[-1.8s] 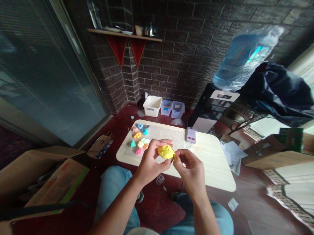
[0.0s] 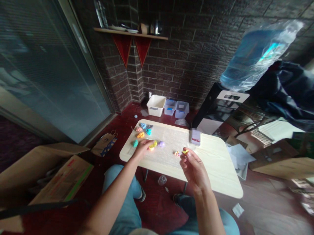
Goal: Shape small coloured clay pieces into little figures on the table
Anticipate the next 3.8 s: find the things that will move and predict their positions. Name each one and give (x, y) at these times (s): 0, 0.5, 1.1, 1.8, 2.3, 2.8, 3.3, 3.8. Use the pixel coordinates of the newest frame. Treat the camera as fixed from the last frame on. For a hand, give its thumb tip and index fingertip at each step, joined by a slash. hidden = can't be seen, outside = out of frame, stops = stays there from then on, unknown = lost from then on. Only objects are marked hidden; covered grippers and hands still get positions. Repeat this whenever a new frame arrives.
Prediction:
yellow clay lump: (153, 145) (142, 135) (142, 138) stops
small yellow clay ball: (185, 152) (185, 147) (174, 151) hidden hidden hidden hidden hidden
left hand: (154, 140)/(154, 142) (144, 135)/(142, 134) (169, 135)/(175, 141) (171, 144)/(175, 134) (162, 148)/(170, 135) (170, 144)/(181, 137) (165, 143)/(177, 133) (166, 145)/(176, 136)
right hand: (187, 153)/(185, 150) (187, 149)/(186, 149) (176, 151)/(178, 152) (167, 151)/(170, 134) (165, 155)/(171, 135) (169, 150)/(176, 132) (160, 159)/(166, 137) (159, 156)/(164, 135)

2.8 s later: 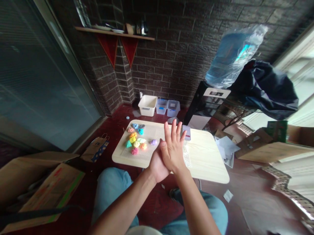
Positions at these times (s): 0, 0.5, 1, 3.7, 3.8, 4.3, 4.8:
left hand: (159, 139)/(169, 132) (154, 138)/(165, 129) (156, 140)/(165, 132) (156, 141)/(164, 131) (161, 141)/(171, 133) (161, 141)/(170, 133) (165, 145)/(174, 142)
right hand: (158, 145)/(163, 127) (149, 154)/(154, 133) (148, 151)/(152, 130) (152, 153)/(156, 133) (157, 148)/(163, 130) (154, 157)/(159, 136) (187, 139)/(178, 124)

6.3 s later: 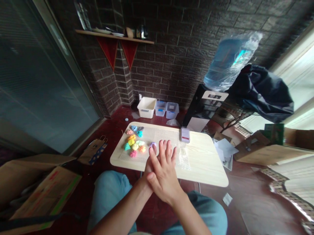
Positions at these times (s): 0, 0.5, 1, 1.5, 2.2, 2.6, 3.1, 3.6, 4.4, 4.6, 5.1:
small yellow clay ball: hidden hidden hidden hidden hidden hidden (162, 168) (162, 162) (184, 166) (190, 165) (191, 164)
left hand: (155, 148)/(162, 137) (158, 138)/(171, 131) unknown
right hand: (149, 167)/(153, 144) (158, 154)/(163, 134) (153, 161)/(160, 138) (157, 158)/(165, 136) (154, 167)/(160, 142) (154, 167)/(159, 144) (176, 151)/(173, 140) (166, 164)/(163, 159) (184, 168)/(182, 164) (191, 168)/(190, 164) (192, 167)/(192, 164)

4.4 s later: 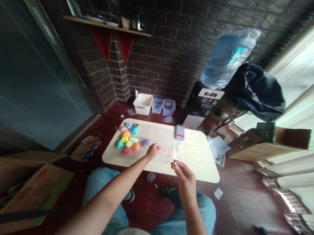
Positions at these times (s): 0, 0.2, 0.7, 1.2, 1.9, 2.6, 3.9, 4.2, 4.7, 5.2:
small yellow clay ball: (175, 164) (182, 163) (183, 162) (180, 151) (170, 153) (170, 151) (169, 152) (169, 152) (168, 153) (167, 148)
multicoloured clay ball figure: (163, 150) (164, 150) (164, 151) (164, 140) (153, 153) (154, 157) (159, 159) (159, 159) (159, 158) (160, 154)
left hand: (162, 146)/(161, 144) (165, 149)/(163, 145) (166, 150)/(165, 146) (166, 142)/(167, 141) (160, 153)/(160, 145) (162, 154)/(160, 147) (163, 155)/(161, 149) (163, 154)/(162, 148) (163, 155)/(162, 149) (162, 151)/(163, 146)
right hand: (175, 166)/(174, 162) (182, 166)/(181, 162) (184, 165)/(183, 162) (180, 154)/(181, 149) (169, 157)/(171, 152) (170, 154)/(171, 149) (169, 156)/(170, 152) (168, 157)/(170, 152) (171, 155)/(171, 151) (186, 151)/(182, 144)

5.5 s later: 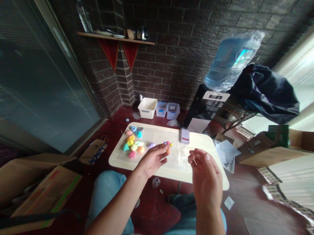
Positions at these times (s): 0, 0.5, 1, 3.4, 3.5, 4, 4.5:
multicoloured clay ball figure: (168, 146) (169, 152) (167, 153) (163, 153) stops
left hand: (167, 147)/(168, 144) (169, 149)/(169, 150) (169, 150)/(168, 151) (127, 144)/(124, 141) (130, 143)/(127, 138) (154, 146)/(153, 142) (157, 147)/(155, 141)
right hand: (206, 154)/(198, 151) (214, 159)/(211, 157) (207, 159)/(203, 159) (192, 156)/(189, 157) (192, 156)/(189, 157) (196, 157)/(193, 158) (189, 157)/(188, 158)

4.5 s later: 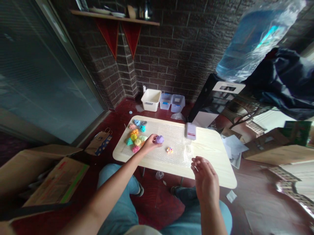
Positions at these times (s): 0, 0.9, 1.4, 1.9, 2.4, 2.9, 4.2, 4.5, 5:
purple clay lump: (159, 140) (164, 149) (164, 148) (163, 149) (164, 149) (164, 146) (164, 148) (163, 148) (165, 153)
left hand: (162, 144)/(160, 137) (169, 153)/(166, 147) (169, 155)/(166, 142) (165, 155)/(164, 141) (166, 155)/(167, 143) (166, 151)/(166, 140) (167, 155)/(165, 142) (166, 155)/(163, 142) (168, 157)/(174, 144)
right hand: (201, 159)/(199, 160) (171, 152)/(166, 147) (172, 150)/(169, 149) (168, 154)/(169, 148) (169, 153)/(168, 151) (170, 150)/(170, 146) (172, 150)/(169, 151) (170, 152)/(170, 148) (173, 152)/(168, 151)

